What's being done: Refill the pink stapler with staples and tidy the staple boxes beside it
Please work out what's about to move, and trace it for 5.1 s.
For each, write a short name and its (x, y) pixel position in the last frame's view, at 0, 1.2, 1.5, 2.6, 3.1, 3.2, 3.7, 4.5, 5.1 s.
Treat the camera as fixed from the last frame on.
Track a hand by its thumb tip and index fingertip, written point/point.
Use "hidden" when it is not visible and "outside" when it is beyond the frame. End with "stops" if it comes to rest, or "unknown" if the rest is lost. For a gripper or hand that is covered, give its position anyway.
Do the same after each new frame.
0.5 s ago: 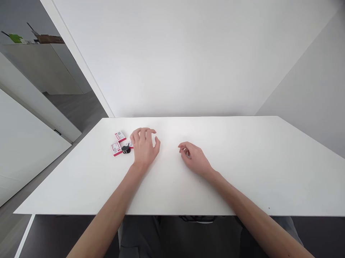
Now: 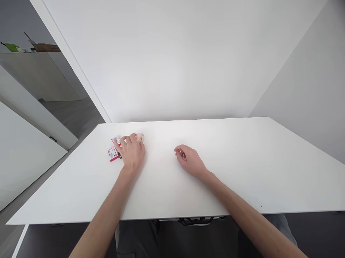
pink stapler: (139, 138) (173, 153) (172, 154) (176, 151) (175, 151) (176, 152) (179, 153) stops
red and white staple box: (128, 145) (128, 145) (128, 145) (128, 145) (128, 145) (128, 145) (128, 145) (128, 145) (136, 141)
left hand: (139, 142)/(137, 137) (175, 155)/(173, 144) (176, 160)/(171, 150) (177, 156)/(172, 158) (179, 157)/(174, 157) (179, 157)/(174, 157) (179, 158)/(177, 156) (175, 151)/(174, 148) (137, 145)/(129, 140)
right hand: (180, 154)/(175, 154) (178, 148)/(176, 147) (174, 153)/(174, 150) (174, 154)/(174, 152) (177, 148)/(174, 145) (179, 147)/(175, 143) (182, 146)/(178, 146) (184, 144)/(180, 141) (207, 132)/(192, 136)

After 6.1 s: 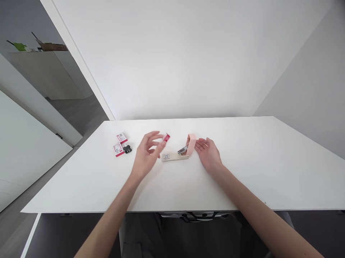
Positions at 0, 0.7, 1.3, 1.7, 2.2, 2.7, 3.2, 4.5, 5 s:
red and white staple box: (165, 139) (189, 180) (190, 177) (195, 170) (193, 179) (197, 176) (200, 169) (194, 188) (196, 184)
left hand: (164, 141)/(159, 133) (190, 185)/(187, 170) (191, 186)/(188, 170) (183, 180)/(185, 169) (179, 179)/(185, 171) (181, 178)/(188, 175) (184, 179)/(187, 172) (201, 211)/(192, 181) (193, 197)/(190, 177)
right hand: (206, 136)/(203, 141) (201, 178)/(196, 179) (200, 177)/(198, 180) (209, 171)/(206, 173) (206, 184)/(202, 188) (211, 179)/(207, 180) (211, 168)/(207, 169) (203, 186)/(201, 184) (205, 182)/(198, 174)

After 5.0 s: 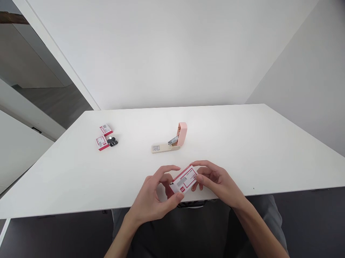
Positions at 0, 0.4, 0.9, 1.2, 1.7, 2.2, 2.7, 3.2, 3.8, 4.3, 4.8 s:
red and white staple box: (184, 181) (186, 176) (187, 173) (187, 172) (190, 172) (190, 171) (190, 169) (190, 170) (188, 174) (186, 180) (159, 166)
left hand: (182, 192)/(180, 171) (178, 182)/(179, 167) (183, 190)/(179, 169) (181, 184)/(178, 170) (182, 182)/(178, 169) (180, 181)/(176, 168) (178, 179)/(174, 164) (176, 178)/(176, 173) (182, 185)/(178, 171) (190, 199)/(184, 173) (157, 175)/(150, 161)
right hand: (195, 176)/(188, 167) (197, 171)/(191, 163) (199, 168)/(192, 159) (197, 172)/(191, 158) (197, 174)/(191, 161) (198, 172)/(191, 160) (200, 171)/(194, 160) (199, 172)/(193, 160) (196, 178)/(190, 164) (193, 181)/(184, 165) (196, 174)/(191, 156)

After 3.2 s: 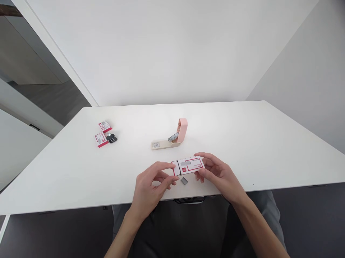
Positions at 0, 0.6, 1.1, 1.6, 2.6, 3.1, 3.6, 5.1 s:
red and white staple box: (190, 166) (188, 170) (186, 176) (156, 160) (105, 151) stops
silver strip of staples: (184, 181) (184, 181) (184, 181) (184, 181) (184, 181) (179, 177) (192, 177) (171, 141)
left hand: (176, 174)/(175, 169) (182, 181)/(178, 167) (189, 195)/(184, 169) (157, 171)/(150, 157) (172, 185)/(174, 173) (179, 178)/(177, 179) (191, 169)/(191, 177) (172, 144)/(171, 141)
right hand: (199, 167)/(193, 157) (196, 174)/(189, 160) (193, 177)/(183, 161) (195, 170)/(190, 152) (198, 168)/(190, 158) (199, 167)/(190, 159) (195, 181)/(188, 173) (195, 167)/(191, 165)

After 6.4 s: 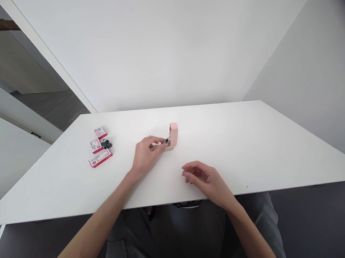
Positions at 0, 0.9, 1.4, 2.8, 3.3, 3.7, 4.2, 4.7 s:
left hand: (165, 144)/(166, 142) (163, 144)/(163, 144) (160, 144)/(162, 142) (155, 148)/(166, 133) (152, 150)/(166, 136) (153, 149)/(165, 137) (152, 149)/(163, 137) (152, 148)/(159, 137)
right hand: (185, 174)/(182, 172) (172, 143)/(170, 134) (171, 143)/(168, 137) (172, 145)/(170, 140) (172, 145)/(171, 140) (172, 146)/(171, 140) (173, 150)/(171, 141) (172, 148)/(173, 142)

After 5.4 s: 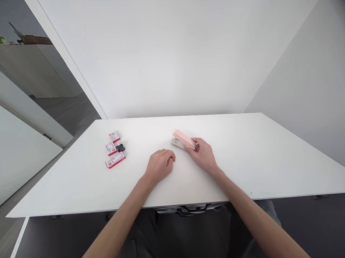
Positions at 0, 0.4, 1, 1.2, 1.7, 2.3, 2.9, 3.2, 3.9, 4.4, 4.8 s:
pink stapler: (184, 140) (193, 145) (196, 150) stops
red and white staple box: (115, 160) (115, 160) (115, 160) (115, 160) (115, 160) (145, 159) (161, 160) (161, 163) (187, 158) stops
left hand: (167, 158)/(173, 162) (166, 158)/(172, 162) (166, 159)/(172, 163) (167, 161)/(172, 166) (114, 170)/(109, 161) (146, 170)/(148, 152) (172, 168)/(169, 148) (158, 171)/(158, 152) (190, 168)/(189, 148) (173, 159)/(170, 143) (115, 139)/(117, 134)
right hand: (187, 146)/(189, 143) (193, 151)/(199, 151) (197, 158)/(205, 159) (196, 159)/(205, 160) (193, 161)/(202, 161) (210, 162)/(209, 165) stops

